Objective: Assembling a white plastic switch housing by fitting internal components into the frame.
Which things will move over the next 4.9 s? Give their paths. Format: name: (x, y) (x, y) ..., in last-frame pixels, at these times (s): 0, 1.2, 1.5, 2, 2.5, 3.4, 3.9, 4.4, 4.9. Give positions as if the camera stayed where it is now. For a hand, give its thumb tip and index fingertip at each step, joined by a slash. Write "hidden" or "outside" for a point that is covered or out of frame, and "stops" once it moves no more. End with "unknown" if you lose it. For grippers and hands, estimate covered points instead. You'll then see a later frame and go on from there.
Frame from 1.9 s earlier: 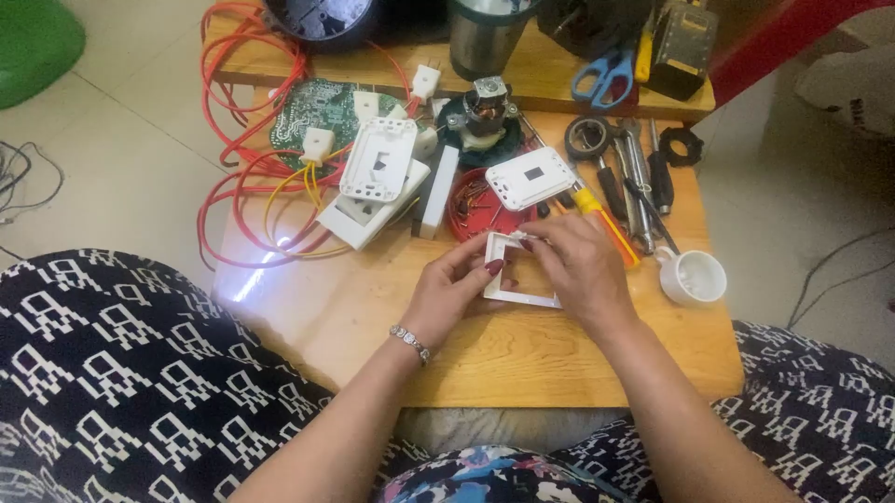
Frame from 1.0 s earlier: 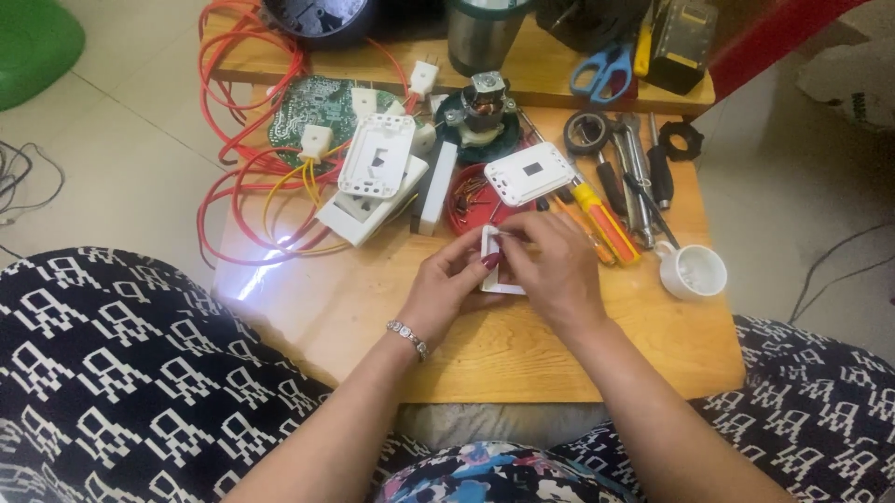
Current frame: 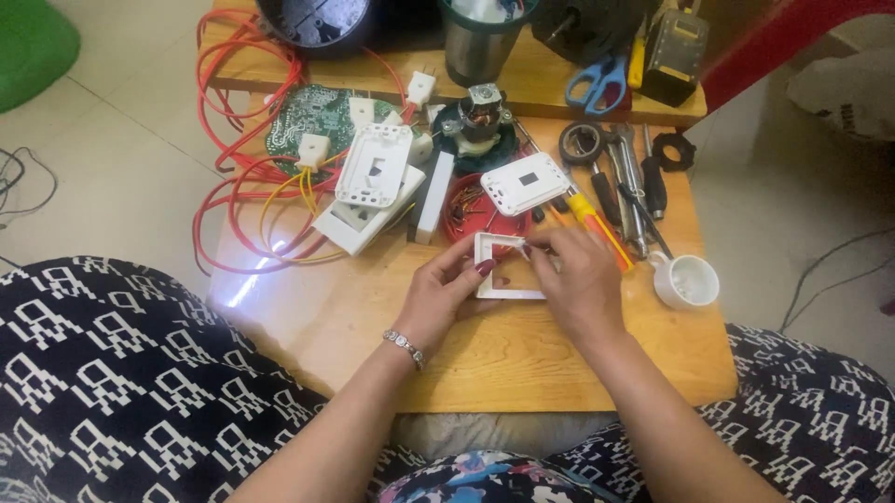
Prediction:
white rectangular plastic switch frame: (512, 267) (516, 278) (517, 257) (519, 285) (524, 294) (525, 297) (523, 296) stops
left hand: (489, 266)/(478, 234) (491, 280)/(486, 254) (496, 293)/(483, 259) (494, 295)/(474, 234) (497, 304)/(482, 237) (503, 309)/(491, 240) (504, 308)/(490, 239) (502, 303)/(487, 237) (499, 299)/(482, 237)
right hand: (530, 252)/(527, 244) (531, 251)/(529, 240) (504, 268)/(500, 258) (499, 268)/(497, 259) (503, 270)/(503, 263) (505, 270)/(503, 264) (509, 254)/(503, 244) (516, 249)/(504, 238) (513, 250)/(500, 236)

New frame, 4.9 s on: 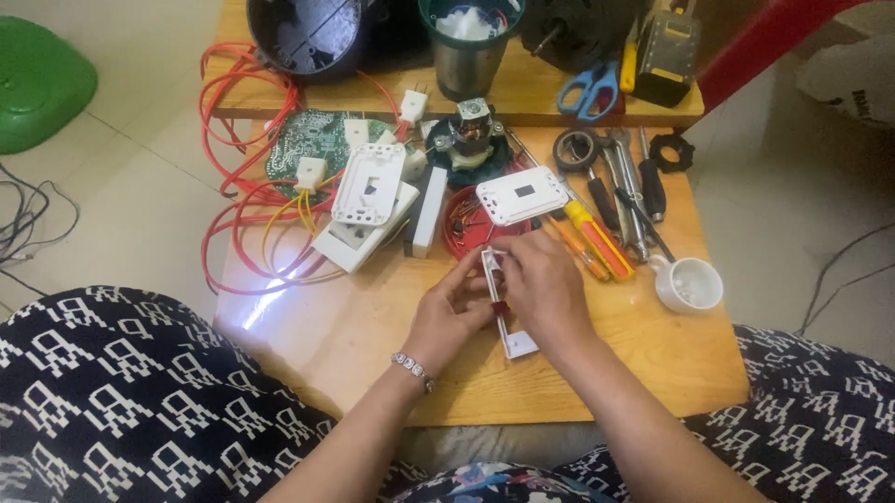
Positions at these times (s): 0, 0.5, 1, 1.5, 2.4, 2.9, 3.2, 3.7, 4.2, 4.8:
right hand: (506, 261)/(492, 248) (503, 265)/(491, 261) (505, 263)/(494, 258) (520, 265)/(511, 255) (523, 265)/(510, 257) (531, 265)/(522, 253) (502, 265)/(495, 256) (524, 264)/(516, 253) (515, 263)/(506, 253) (507, 266)/(499, 258)

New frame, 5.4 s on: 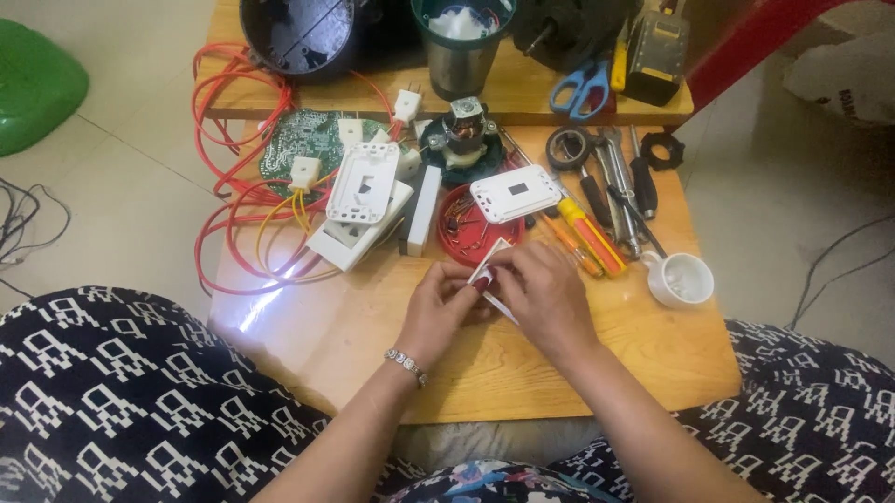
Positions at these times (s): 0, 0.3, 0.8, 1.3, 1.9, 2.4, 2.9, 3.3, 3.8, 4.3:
left hand: (479, 288)/(472, 274) (486, 296)/(481, 258) (499, 321)/(474, 250) (500, 326)/(482, 257) (499, 326)/(481, 256) (500, 326)/(484, 256) (503, 324)/(483, 256) (504, 327)/(482, 256) (505, 324)/(481, 253) (501, 316)/(477, 248)
right hand: (496, 273)/(489, 264) (514, 265)/(511, 257) (486, 284)/(488, 273) (497, 274)/(499, 268) (492, 276)/(496, 272) (498, 275)/(499, 269) (504, 273)/(509, 264) (498, 282)/(497, 273) (502, 282)/(502, 271) (506, 277)/(507, 267)

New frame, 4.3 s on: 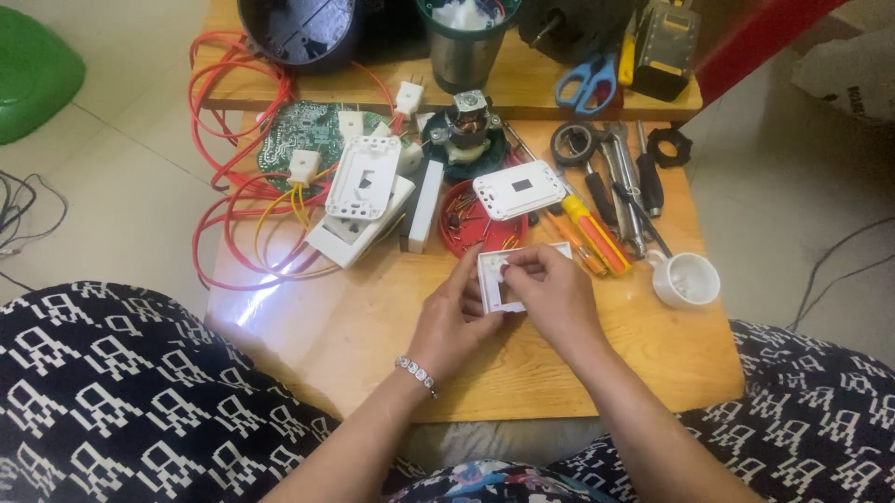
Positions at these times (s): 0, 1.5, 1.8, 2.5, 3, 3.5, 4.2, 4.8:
small white wad of tissue: (501, 271) (509, 275) (507, 277) (513, 295) (503, 302) stops
right hand: (507, 275)/(509, 265) (520, 279)/(513, 263) (515, 279)/(505, 264) (532, 299)/(519, 297) (517, 306)/(508, 306) (523, 304)/(511, 305) (518, 307)/(511, 311) (521, 310)/(511, 315)

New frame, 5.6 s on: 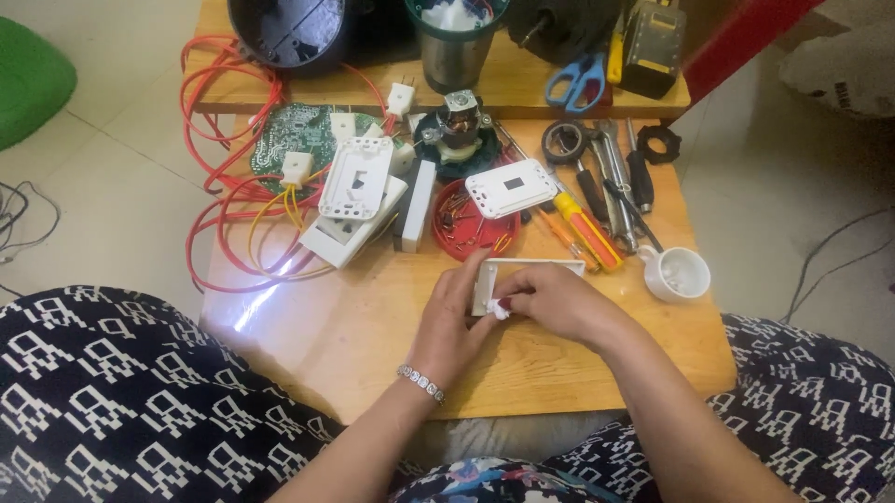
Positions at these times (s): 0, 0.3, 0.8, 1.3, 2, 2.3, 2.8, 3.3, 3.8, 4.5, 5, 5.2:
white rectangular plastic switch frame: (529, 286) (525, 283) (521, 281) (518, 254) stops
small white wad of tissue: (498, 309) (496, 302) (491, 296) (499, 281) (492, 285) (496, 292) (494, 282) hidden hidden (492, 276) (492, 275) (497, 265)
left hand: (498, 316)/(488, 242) (497, 314)/(484, 238) (500, 313)/(478, 236) (491, 292)/(492, 265) (485, 306)/(483, 246) (483, 303)/(479, 246) (483, 301)/(487, 251) stops
right hand: (511, 305)/(494, 302) (505, 299)/(495, 292) (500, 296)/(490, 280) (502, 273)/(502, 256) (501, 280)/(495, 263) (508, 287)/(498, 280) (499, 278)/(505, 250) (501, 271)/(499, 244) (502, 277)/(502, 252) (505, 279)/(497, 253) (490, 287)/(490, 267) (501, 272)/(500, 251)

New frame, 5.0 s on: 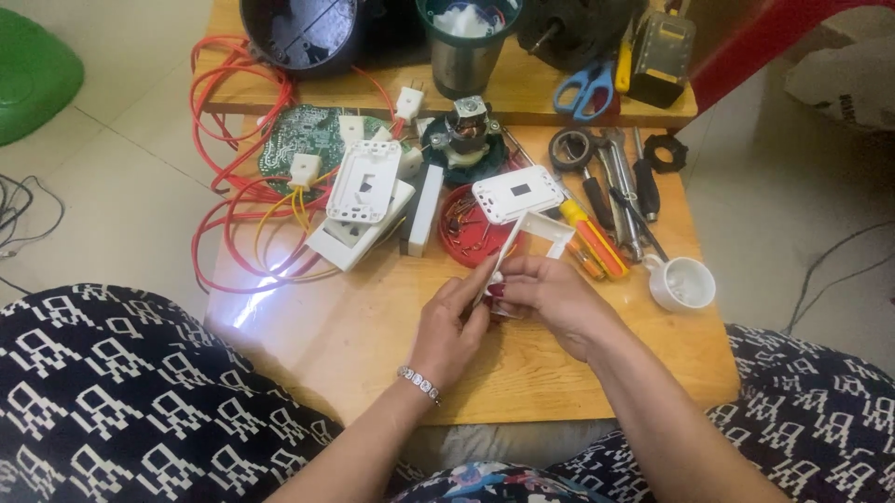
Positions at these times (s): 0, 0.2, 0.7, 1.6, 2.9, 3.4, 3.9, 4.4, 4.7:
white rectangular plastic switch frame: (527, 261) (528, 261) (527, 261) (517, 283) (525, 291) (523, 281) (524, 286) (522, 289) (504, 279)
left hand: (483, 305)/(495, 253) (483, 306)/(496, 253) (484, 305)/(497, 253) (485, 300)/(490, 246) (471, 278)/(485, 259) (476, 283)/(486, 264) (479, 286)/(482, 261) (476, 290)/(483, 257) (482, 302)/(479, 258)
right hand: (494, 292)/(494, 271) (505, 277)/(505, 256) (507, 282)/(505, 255) (507, 291)/(505, 267) (501, 288)/(511, 266) (502, 281)/(496, 263) (511, 280)/(506, 263) (513, 276)/(509, 258) (493, 287)/(493, 271)

